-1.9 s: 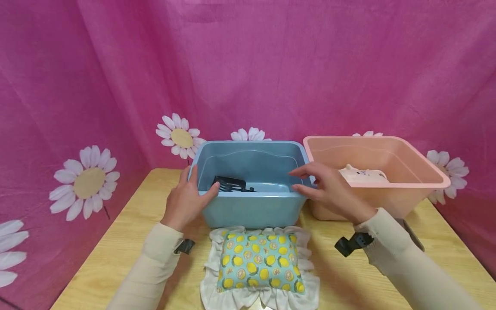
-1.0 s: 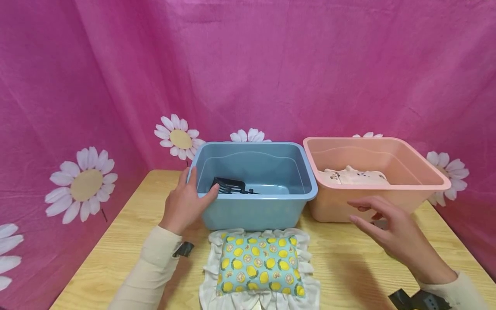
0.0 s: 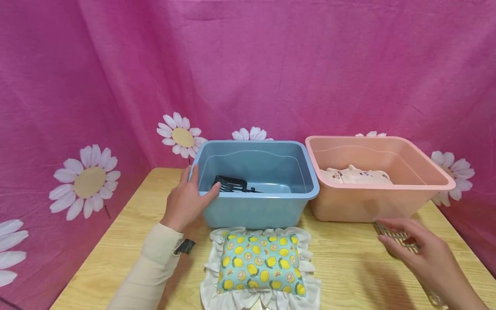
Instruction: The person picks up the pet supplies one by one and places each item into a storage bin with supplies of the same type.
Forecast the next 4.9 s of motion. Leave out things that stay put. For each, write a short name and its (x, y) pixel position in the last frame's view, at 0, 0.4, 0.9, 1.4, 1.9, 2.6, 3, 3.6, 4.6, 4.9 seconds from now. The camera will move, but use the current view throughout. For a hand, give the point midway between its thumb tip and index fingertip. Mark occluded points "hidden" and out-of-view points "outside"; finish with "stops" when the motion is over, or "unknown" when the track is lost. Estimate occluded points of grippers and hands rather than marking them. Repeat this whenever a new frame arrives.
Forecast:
gray-brown litter scoop: (405, 241) (405, 241) (405, 241) (405, 241) (405, 241) (405, 241) (410, 247) (409, 245) (395, 235) (396, 238)
right hand: (376, 226) (392, 233) (407, 241) (418, 248) (418, 254) (417, 265) (421, 266) (424, 263) (417, 254) (416, 255)

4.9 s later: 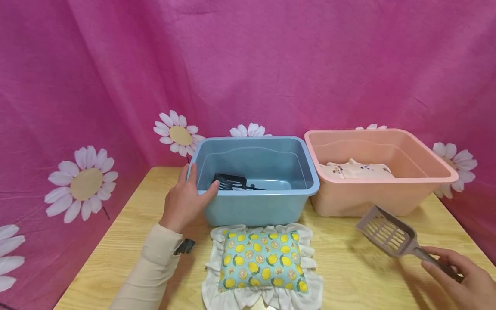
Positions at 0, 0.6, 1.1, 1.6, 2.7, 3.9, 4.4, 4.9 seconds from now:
gray-brown litter scoop: (398, 238) (389, 234) (381, 224) (362, 208) (310, 180) (272, 169) (263, 171) (257, 175)
right hand: (419, 249) (412, 243) (406, 231) (386, 215) (332, 185) (296, 172) (286, 171) (281, 173)

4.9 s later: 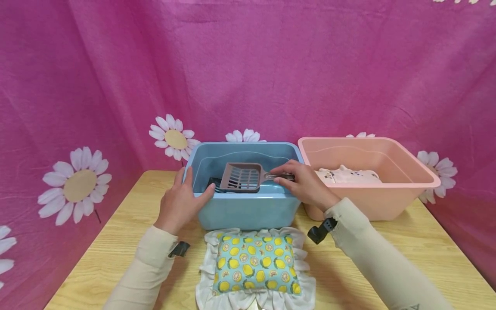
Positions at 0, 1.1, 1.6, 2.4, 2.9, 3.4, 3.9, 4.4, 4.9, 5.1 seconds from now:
gray-brown litter scoop: (253, 178) (241, 184) (239, 185) (235, 188) stops
right hand: (275, 176) (260, 180) (258, 182) (258, 183) (261, 178) (268, 175) (276, 181) (278, 199) (269, 218) (265, 225)

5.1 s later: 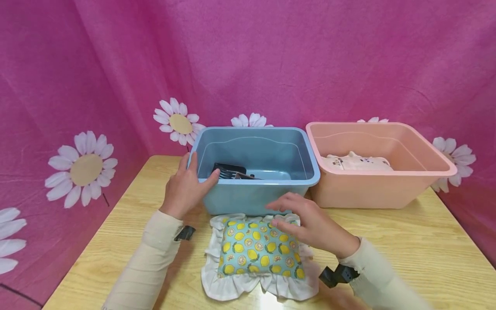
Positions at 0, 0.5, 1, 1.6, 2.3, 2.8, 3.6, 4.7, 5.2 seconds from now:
lemon-print pillow with white ruffle: (260, 248) (260, 248) (260, 248) (259, 247) (259, 248) (259, 247) (260, 247) (272, 246) (284, 243)
right hand: (270, 214) (260, 228) (257, 234) (254, 241) (250, 245) (251, 246) (252, 244) (269, 241) (282, 237)

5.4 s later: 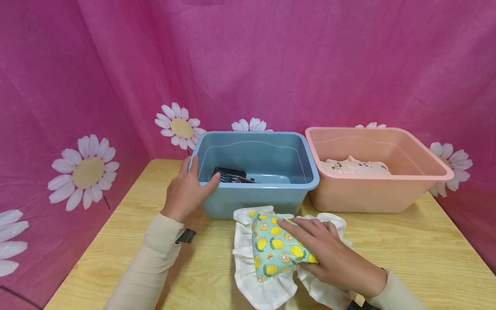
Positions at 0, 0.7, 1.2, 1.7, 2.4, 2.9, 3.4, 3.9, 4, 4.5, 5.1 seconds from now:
lemon-print pillow with white ruffle: (291, 244) (324, 234) (341, 219) (358, 184) (367, 148) (365, 139) (359, 148) (359, 155) (358, 158) (356, 162) (356, 158)
right hand: (290, 239) (324, 230) (340, 218) (357, 187) (361, 152) (358, 142) (352, 145) (352, 154) (352, 156) (351, 161) unknown

